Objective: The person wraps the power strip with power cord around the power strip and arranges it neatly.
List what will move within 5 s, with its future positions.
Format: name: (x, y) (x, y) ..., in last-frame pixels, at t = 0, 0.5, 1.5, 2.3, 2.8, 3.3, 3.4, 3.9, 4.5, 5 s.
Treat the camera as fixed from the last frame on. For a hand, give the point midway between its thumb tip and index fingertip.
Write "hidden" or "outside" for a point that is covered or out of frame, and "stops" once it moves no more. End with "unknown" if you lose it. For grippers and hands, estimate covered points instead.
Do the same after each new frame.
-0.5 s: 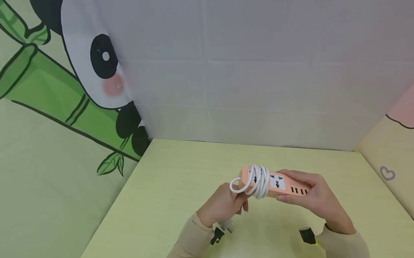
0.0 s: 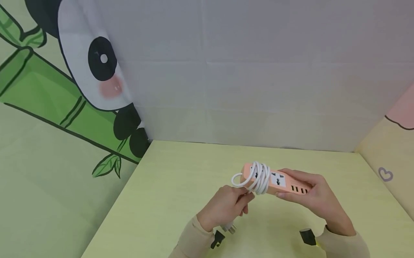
peach power strip with white cord: (276, 181) (275, 181) (274, 172) (271, 175) (263, 175) (252, 173) (251, 175) (251, 179) (248, 188) (250, 185)
left hand: (246, 199) (241, 202) (232, 201) (237, 196) (233, 188) (224, 176) (224, 176) (225, 175) (230, 175) (231, 171)
right hand: (272, 182) (271, 182) (272, 174) (269, 176) (262, 177) (250, 177) (250, 178) (247, 184) (244, 191) (246, 188)

